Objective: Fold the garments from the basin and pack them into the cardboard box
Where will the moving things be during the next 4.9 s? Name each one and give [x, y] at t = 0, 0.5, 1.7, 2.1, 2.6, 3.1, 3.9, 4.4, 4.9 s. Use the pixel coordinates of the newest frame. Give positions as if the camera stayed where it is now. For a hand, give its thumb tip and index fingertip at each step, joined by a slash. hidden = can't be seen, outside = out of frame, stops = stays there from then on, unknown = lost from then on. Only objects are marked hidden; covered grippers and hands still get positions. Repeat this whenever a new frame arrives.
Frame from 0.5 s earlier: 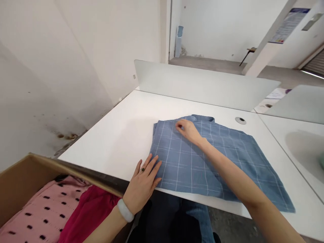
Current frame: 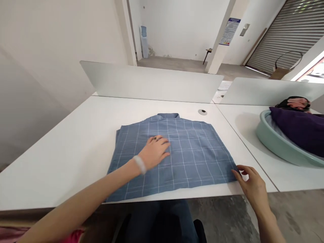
blue checked shirt: [171, 157] [167, 152] [174, 155] [174, 155] [174, 155] [174, 155] [178, 153] [150, 157] [147, 154]
left hand: [169, 153]/[171, 148] [213, 123]/[209, 123] [171, 144]/[168, 134] [180, 146]/[174, 134] [176, 151]/[168, 137] [138, 163]/[134, 150] [146, 155]/[142, 143] [122, 153]/[129, 145] unknown
right hand: [233, 170]/[235, 168] [239, 176]/[237, 177] [201, 152]/[204, 140] [202, 152]/[204, 141] [214, 148]/[215, 141] [220, 152]/[221, 153] [225, 144]/[223, 150] [146, 130]/[148, 130] [115, 161]/[117, 159]

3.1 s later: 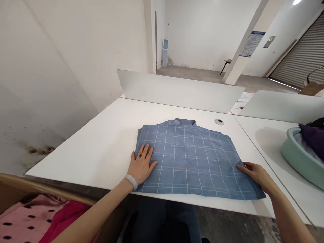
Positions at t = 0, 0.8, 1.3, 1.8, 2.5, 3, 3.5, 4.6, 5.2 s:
blue checked shirt: [188, 159] [193, 158] [170, 156] [165, 153] [162, 159] [163, 159] [159, 160] [161, 158] [155, 160]
left hand: [156, 161]/[152, 148] [163, 154]/[160, 143] [146, 148]/[150, 143] unknown
right hand: [238, 164]/[238, 166] [245, 156]/[242, 163] [170, 131]/[169, 131] [138, 155]/[140, 153] [138, 152]/[133, 145] [149, 128]/[145, 126] [137, 130]/[136, 131] [174, 115]/[169, 114] [162, 134]/[166, 124]

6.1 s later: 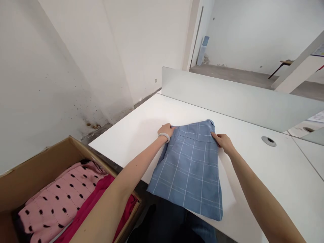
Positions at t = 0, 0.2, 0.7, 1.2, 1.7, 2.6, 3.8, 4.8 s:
blue checked shirt: [190, 167] [190, 168] [191, 167] [194, 161] [193, 163] [193, 163] [194, 163] [191, 162]
left hand: [175, 127]/[171, 130] [173, 128]/[171, 128] [174, 152]/[172, 142] [179, 186]/[180, 168] [175, 198]/[181, 179] [168, 189]/[181, 178] [176, 167]/[176, 159] [174, 127]/[174, 125]
right hand: [212, 134]/[217, 143] [212, 137]/[215, 142] [208, 138]/[213, 143] [223, 177]/[223, 170] [219, 204]/[222, 201] [231, 217]/[227, 215] [227, 217]/[222, 215] [226, 216]/[222, 216]

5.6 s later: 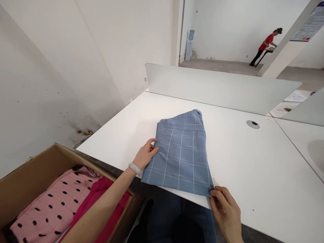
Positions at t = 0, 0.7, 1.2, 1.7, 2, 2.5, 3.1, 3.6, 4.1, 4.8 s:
blue checked shirt: [180, 153] [181, 152] [182, 152] [181, 154] [181, 154] [178, 156] [176, 161] [166, 161] [29, 208] outside
left hand: [159, 146]/[158, 141] [160, 146]/[158, 145] [160, 153]/[162, 143] [151, 164]/[149, 150] [153, 162]/[151, 153] [150, 178]/[153, 174] [162, 185]/[166, 185] [147, 181]/[152, 177] outside outside
right hand: [213, 196]/[210, 196] [213, 196]/[210, 196] [212, 196]/[209, 197] [223, 172]/[219, 166] [206, 130]/[204, 133] [195, 124]/[196, 126] [186, 125]/[188, 123] [182, 127]/[180, 125] [105, 136]/[110, 130] [62, 203]/[77, 180]

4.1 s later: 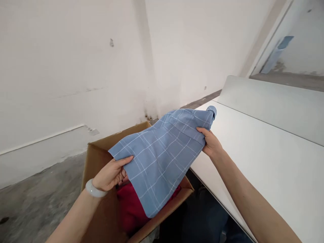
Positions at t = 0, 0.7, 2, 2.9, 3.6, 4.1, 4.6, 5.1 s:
blue checked shirt: [163, 154] [127, 169] [129, 158] [130, 158] [130, 158] hidden hidden hidden
left hand: [134, 159]/[136, 153] [102, 172]/[105, 163] [123, 156]/[122, 150] [132, 159]/[124, 154] [215, 170]/[213, 153] outside outside outside
right hand: [196, 128]/[196, 125] [151, 159]/[157, 149] [151, 164]/[153, 165] [149, 162]/[147, 152] [216, 162]/[209, 156] outside unknown

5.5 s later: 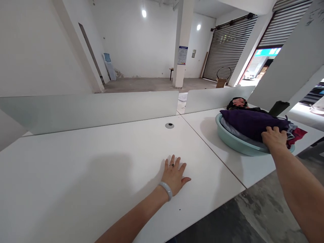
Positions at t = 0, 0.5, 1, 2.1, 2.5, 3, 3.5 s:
dark purple garment: [252, 124] [250, 115] [252, 131] [135, 192] [137, 204] [136, 203] [115, 210]
left hand: [190, 178]/[185, 165] [239, 144]/[231, 125] [236, 119]/[234, 122] unknown
right hand: [266, 136]/[262, 139] [266, 113]/[264, 111] [254, 132]/[251, 117] [157, 128]/[157, 133] [166, 138]/[164, 138] [167, 139]/[165, 141] [137, 174]/[143, 177]

